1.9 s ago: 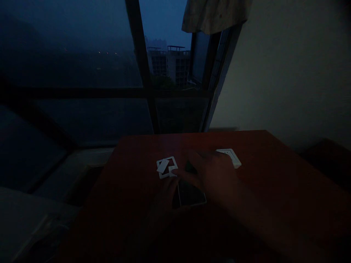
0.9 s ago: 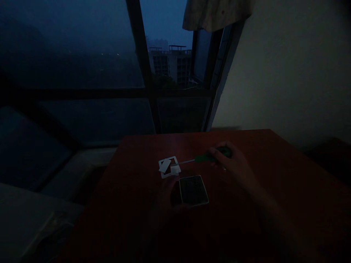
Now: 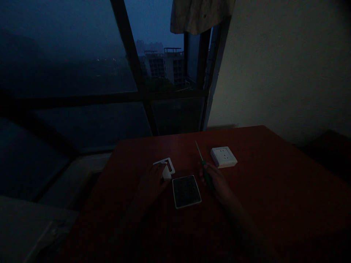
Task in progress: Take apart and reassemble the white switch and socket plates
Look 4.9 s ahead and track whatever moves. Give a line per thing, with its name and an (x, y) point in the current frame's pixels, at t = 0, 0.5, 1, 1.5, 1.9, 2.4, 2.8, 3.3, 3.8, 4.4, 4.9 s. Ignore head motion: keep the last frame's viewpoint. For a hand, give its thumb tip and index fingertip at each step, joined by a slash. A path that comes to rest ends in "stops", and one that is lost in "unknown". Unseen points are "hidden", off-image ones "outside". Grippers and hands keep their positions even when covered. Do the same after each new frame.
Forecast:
green-handled screwdriver: (204, 166) (202, 168) (202, 169) (194, 175) (195, 172) (196, 173) (199, 172) (200, 172) (199, 172) (198, 173) (193, 175)
white switch rocker: (166, 172) (192, 188) stops
white switch rocker: (162, 164) (162, 164) (162, 164) (162, 164) (162, 164) (162, 164) (162, 164) (164, 165) (175, 184) (182, 189) (181, 189)
left hand: (167, 178)/(168, 165) (192, 199)/(194, 178) (188, 193)/(188, 175) (187, 189)/(187, 176) (186, 189)/(187, 177) (187, 189)/(186, 176) (171, 175)/(172, 165) (166, 166)/(166, 161) (172, 179)/(173, 171) (179, 186)/(181, 179) (179, 188)/(179, 180)
right hand: (205, 165)/(200, 166) (203, 170)/(200, 171) (198, 176)/(199, 175) (193, 182)/(191, 177) (192, 179)/(193, 177) (192, 179)/(193, 177) (197, 178)/(195, 179) (198, 177)/(196, 180) (198, 177)/(196, 179) (195, 179)/(195, 179) (190, 184)/(193, 174)

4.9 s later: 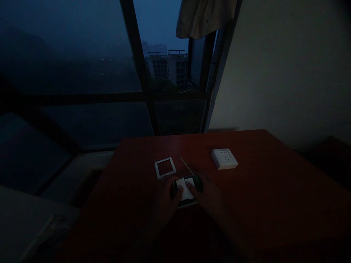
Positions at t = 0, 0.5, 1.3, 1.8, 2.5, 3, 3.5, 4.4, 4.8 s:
green-handled screwdriver: (194, 175) (194, 177) (194, 174) (195, 174) (196, 175) (195, 175) (195, 174) (204, 174) (209, 174)
white square switch frame: (165, 168) (165, 168) (165, 168) (165, 168) (165, 168) (165, 168) (165, 168) (165, 168) (186, 183)
left hand: (180, 187)/(180, 180) (181, 188)/(183, 180) (182, 187)/(182, 177) (182, 188)/(182, 176) (181, 188)/(183, 179) (183, 187)/(183, 176) (183, 188)/(183, 176) (167, 175)/(166, 159) (184, 194)/(184, 168)
right hand: (190, 184)/(193, 175) (191, 183)/(194, 176) (187, 182)/(196, 176) (187, 183)/(196, 176) (190, 183)/(195, 181) (188, 185)/(195, 180) (187, 184)/(196, 179) (201, 180)/(199, 182) (205, 179)/(202, 181)

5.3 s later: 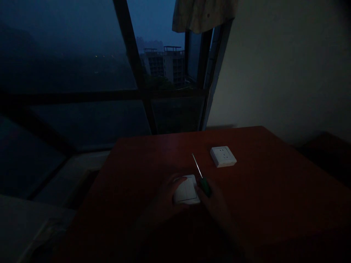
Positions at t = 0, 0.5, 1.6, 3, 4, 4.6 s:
green-handled screwdriver: (202, 178) (200, 183) (209, 177) (223, 173) (219, 168) (220, 169)
switch base with dark interior: (186, 191) (186, 191) (190, 184) (206, 160) stops
white switch rocker: (190, 188) (190, 188) (194, 181) (209, 157) stops
white switch rocker: (182, 190) (182, 189) (186, 182) (202, 158) stops
white square switch frame: (186, 189) (186, 189) (190, 182) (206, 158) stops
left hand: (187, 208)/(186, 178) (182, 200)/(175, 176) (188, 197)/(182, 169) (186, 175)/(188, 173) (191, 186)/(195, 187) (192, 184)/(195, 180)
right hand: (197, 186)/(198, 184) (196, 194)/(195, 184) (206, 183)/(204, 186) (229, 175)/(221, 170) (226, 171)/(232, 155) (228, 171)/(232, 153)

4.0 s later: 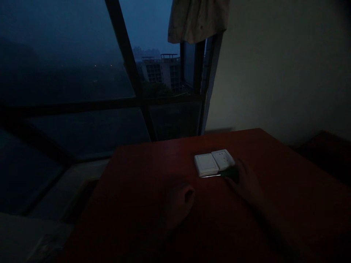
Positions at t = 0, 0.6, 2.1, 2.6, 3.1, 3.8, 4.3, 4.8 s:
left hand: (193, 194)/(196, 195) (194, 192)/(196, 187) (202, 177)/(198, 161) (191, 187)/(196, 182) (190, 185)/(194, 182) (191, 184)/(195, 182) (190, 184)/(194, 180) (190, 183)/(193, 179)
right hand: (228, 176)/(232, 159) (229, 176)/(232, 157) (219, 171)/(218, 160) (184, 179)/(185, 190) (183, 179)/(184, 189) (184, 179)/(185, 188) stops

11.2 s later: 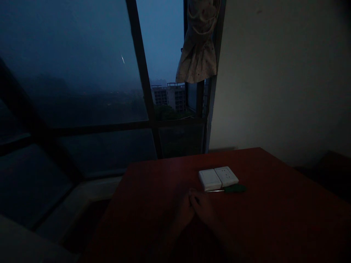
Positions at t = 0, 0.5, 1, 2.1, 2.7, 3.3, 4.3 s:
green-handled screwdriver: (225, 190) (225, 190) (225, 190) (238, 193) (235, 172) (208, 185) (211, 237)
switch base with dark interior: (210, 180) (210, 180) (210, 180) (210, 180) (211, 181) (181, 199) (180, 202)
white switch rocker: (213, 177) (213, 177) (213, 177) (213, 177) (214, 178) (184, 196) (183, 197)
white switch rocker: (206, 178) (206, 178) (206, 178) (206, 178) (207, 179) (177, 198) (177, 201)
white square switch frame: (210, 178) (210, 178) (210, 178) (210, 178) (211, 179) (181, 197) (180, 200)
white socket box: (227, 176) (227, 176) (227, 176) (227, 176) (225, 177) (198, 193) (200, 194)
left hand: (195, 200)/(199, 197) (195, 200)/(198, 198) (198, 202)/(201, 193) (196, 194)/(194, 185) (212, 191)/(206, 172) (181, 214)/(179, 187) (185, 213)/(181, 189)
right hand: (190, 194)/(188, 203) (190, 193)/(188, 203) (202, 195)/(198, 196) (247, 201)/(241, 191) (233, 176)/(234, 182) (208, 191)/(208, 195) (221, 253)/(213, 238)

